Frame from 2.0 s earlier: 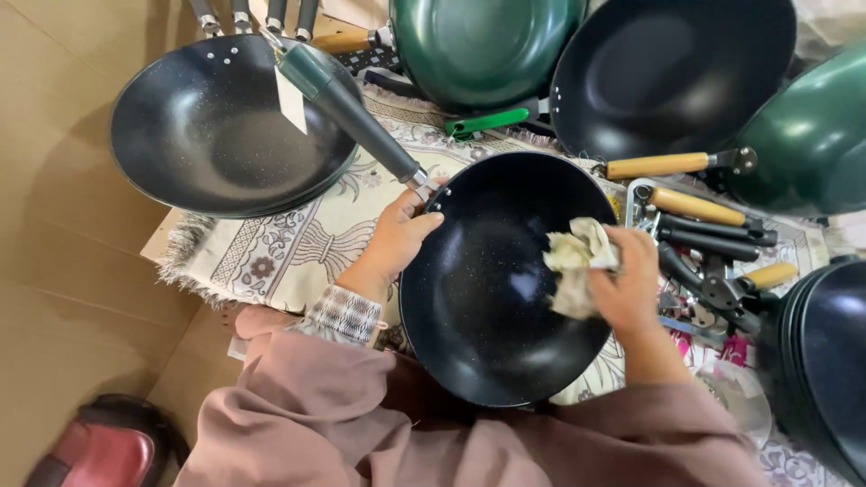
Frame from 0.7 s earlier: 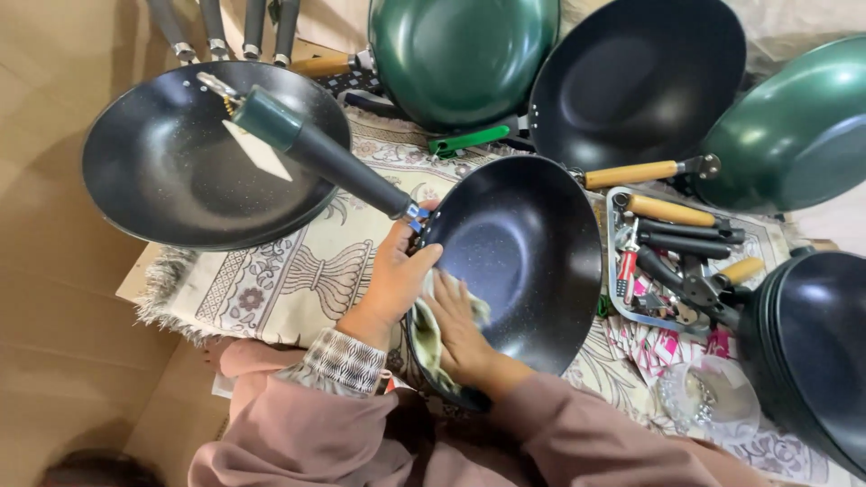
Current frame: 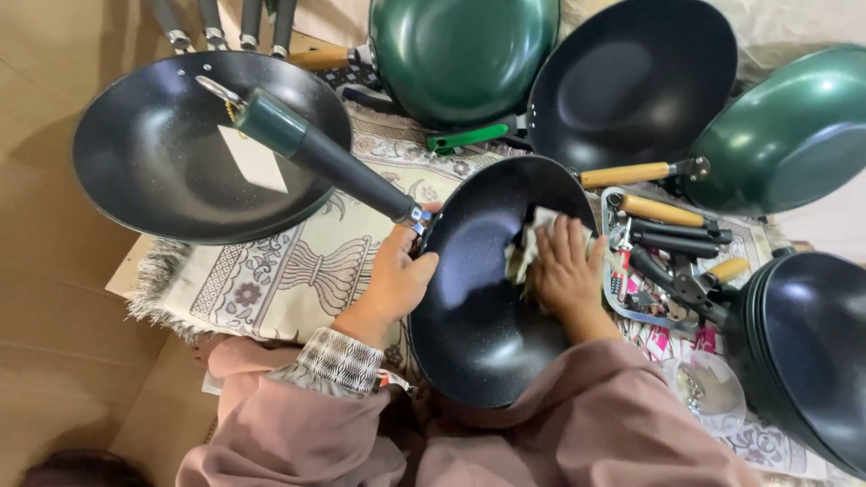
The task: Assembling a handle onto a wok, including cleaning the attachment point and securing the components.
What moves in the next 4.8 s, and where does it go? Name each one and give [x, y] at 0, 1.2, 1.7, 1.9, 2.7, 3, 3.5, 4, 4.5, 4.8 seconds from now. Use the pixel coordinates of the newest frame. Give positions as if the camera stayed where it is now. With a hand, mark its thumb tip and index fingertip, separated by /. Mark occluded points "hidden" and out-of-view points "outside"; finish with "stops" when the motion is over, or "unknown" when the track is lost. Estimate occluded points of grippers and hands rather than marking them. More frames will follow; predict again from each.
green wok with black interior and tagged handle: [501, 281] [509, 281] [507, 283] [512, 282] [511, 271] [515, 282] [512, 274] [514, 268] [514, 257] [514, 256]
pale stained wiping cloth: [539, 246] [462, 271] [550, 196] [549, 258] [436, 338] [504, 354] [484, 236] [504, 262] [525, 184] [552, 241]
left hand: [435, 265]/[441, 211] [435, 262]/[432, 205] [433, 277]/[439, 212] [439, 270]/[442, 209] [433, 248]/[430, 204] [437, 261]/[444, 208] [435, 260]/[440, 204] [446, 263]/[448, 200] [437, 254]/[442, 196] [442, 256]/[454, 196]
right hand: [534, 262]/[537, 231] [435, 287]/[443, 240] [531, 214]/[542, 180] [537, 271]/[547, 241] [428, 361]/[413, 310] [491, 374]/[479, 330] [452, 242]/[471, 200] [491, 269]/[499, 232] [494, 195]/[513, 167] [537, 251]/[542, 216]

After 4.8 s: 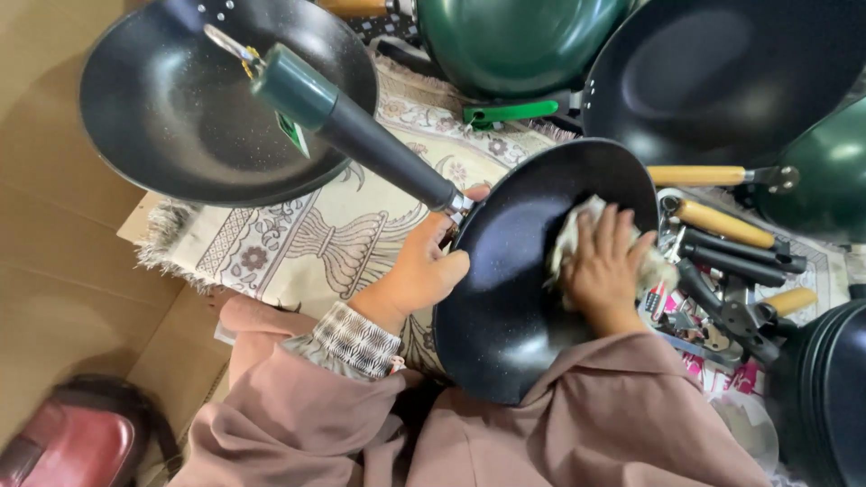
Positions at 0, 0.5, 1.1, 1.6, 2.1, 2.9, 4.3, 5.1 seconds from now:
green wok with black interior and tagged handle: [544, 271] [542, 276] [519, 274] [494, 280] [495, 280] [500, 287] [525, 287] [524, 290]
pale stained wiping cloth: [590, 246] [487, 261] [471, 237] [567, 231] [424, 349] [477, 272] [421, 356] [474, 190]
left hand: [461, 257]/[484, 192] [444, 262]/[465, 193] [432, 267]/[447, 199] [403, 272]/[419, 200] [419, 255]/[414, 198] [426, 247]/[423, 198] [433, 247]/[437, 207] [430, 271]/[431, 206]
right hand: [571, 254]/[584, 216] [458, 280]/[465, 231] [439, 256]/[455, 206] [540, 237]/[556, 200] [428, 373]/[406, 309] [496, 275]/[505, 240] [419, 353]/[414, 296] [457, 201]/[483, 156]

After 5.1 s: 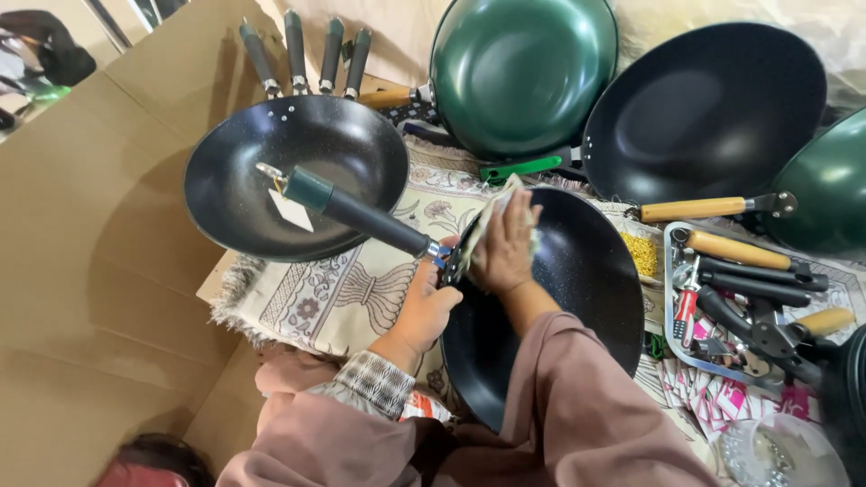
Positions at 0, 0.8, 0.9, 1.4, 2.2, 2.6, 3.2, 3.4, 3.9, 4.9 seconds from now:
pale stained wiping cloth: [490, 227] [511, 335] [493, 324] [562, 206] [488, 344] [552, 208] [524, 368] [475, 373] [487, 253] [505, 401]
right hand: [476, 239]/[494, 199] [486, 357]/[487, 312] [471, 341]/[467, 300] [533, 221]/[553, 184] [464, 354]/[457, 310] [524, 223]/[538, 193] [504, 386]/[508, 334] [466, 382]/[460, 333] [463, 267]/[482, 221] [502, 449]/[481, 372]

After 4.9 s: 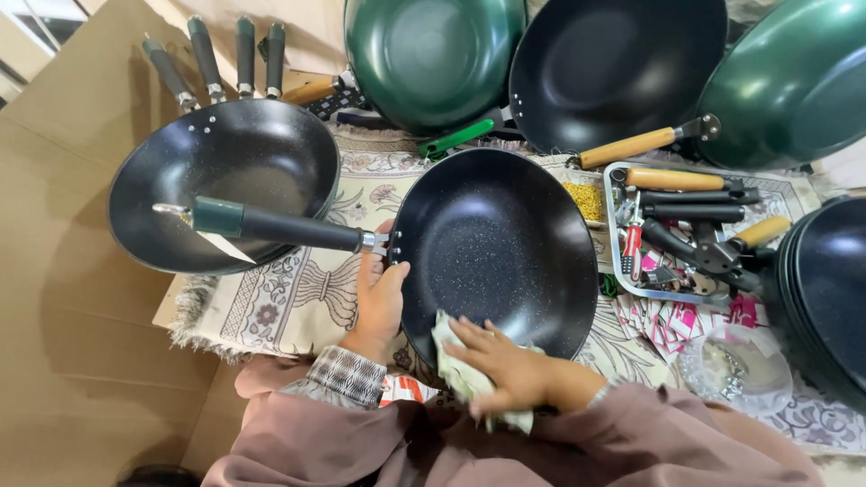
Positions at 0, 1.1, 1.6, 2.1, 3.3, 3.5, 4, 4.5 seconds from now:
green wok with black interior and tagged handle: [494, 264] [499, 321] [516, 283] [490, 263] [477, 257] [476, 258] [470, 261] [454, 279]
pale stained wiping cloth: [471, 368] [631, 386] [581, 210] [620, 195] [615, 251] [606, 291] [471, 350] [471, 350]
left hand: [406, 265]/[393, 222] [370, 261]/[385, 245] [381, 248]/[398, 263] [372, 241]/[388, 244] [370, 228]/[377, 225] [375, 231]/[380, 219] [403, 229]/[403, 236] [407, 238]/[407, 239]
right hand: [473, 413]/[445, 345] [613, 349]/[624, 347] [613, 172]/[614, 172] [638, 196]/[651, 187] [619, 280]/[623, 248] [601, 317]/[605, 265] [571, 255]/[572, 248] [406, 248]/[389, 252]

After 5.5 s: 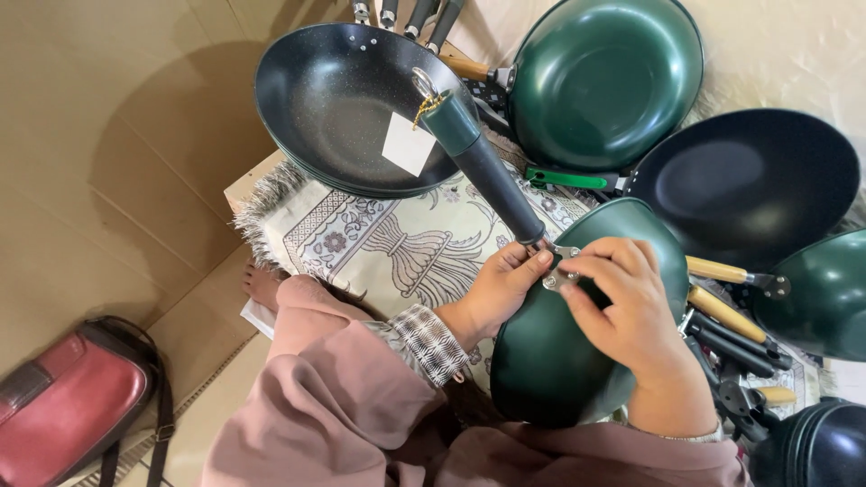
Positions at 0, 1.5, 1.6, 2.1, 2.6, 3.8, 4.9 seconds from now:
pale stained wiping cloth: [681, 404] [681, 404] [681, 404] [681, 404] [681, 404] [681, 404] [772, 380]
left hand: [552, 249]/[552, 261] [557, 257]/[560, 266] [557, 257]/[560, 262] [548, 244]/[555, 257] [534, 232]/[540, 246] [527, 231]/[521, 232] [528, 234]/[512, 238]
right hand: [566, 281]/[560, 264] [585, 252]/[581, 251] [584, 252]/[582, 253] [559, 272]/[557, 267] [537, 269]/[550, 264] [700, 406]/[706, 388] [747, 389]/[754, 375]

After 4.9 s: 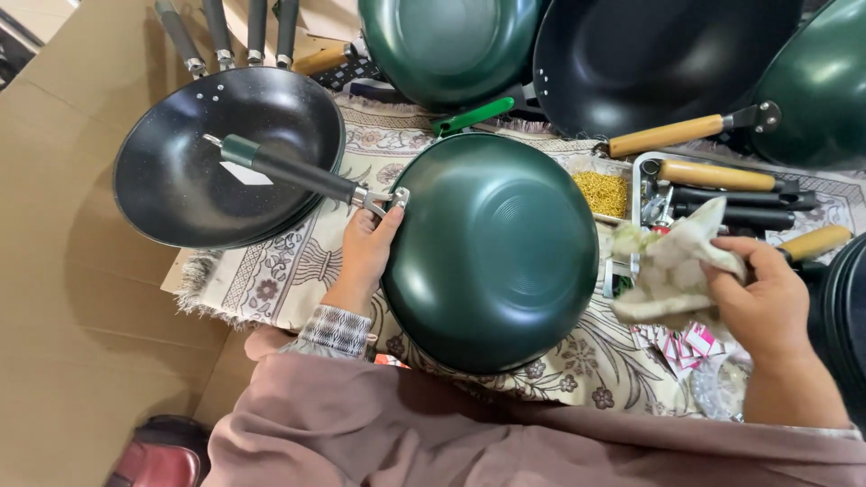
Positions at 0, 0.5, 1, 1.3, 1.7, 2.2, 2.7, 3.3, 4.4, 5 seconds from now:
green wok with black interior and tagged handle: [490, 253] [482, 254] [491, 244] [473, 248] [479, 256] [452, 257] [436, 263] [429, 255] [437, 244] [423, 248]
pale stained wiping cloth: [677, 264] [521, 258] [403, 236] [479, 163] [511, 308] [412, 229] [455, 306] [407, 177] [374, 331] [471, 173]
left hand: [398, 210]/[390, 220] [401, 201]/[393, 215] [387, 194]/[398, 206] [392, 203]/[396, 226] [379, 208]/[392, 206] [383, 216]/[377, 210] [362, 207]/[367, 209] [364, 208]/[374, 215] [360, 195]/[379, 197] [359, 200]/[374, 212]
right hand: [711, 266]/[718, 246] [560, 245]/[565, 203] [404, 246]/[402, 211] [499, 154]/[497, 134] [542, 318]/[552, 277] [443, 218]/[442, 174] [486, 309]/[492, 265] [435, 158]/[428, 137] [405, 348]/[407, 310] [505, 149]/[495, 129]

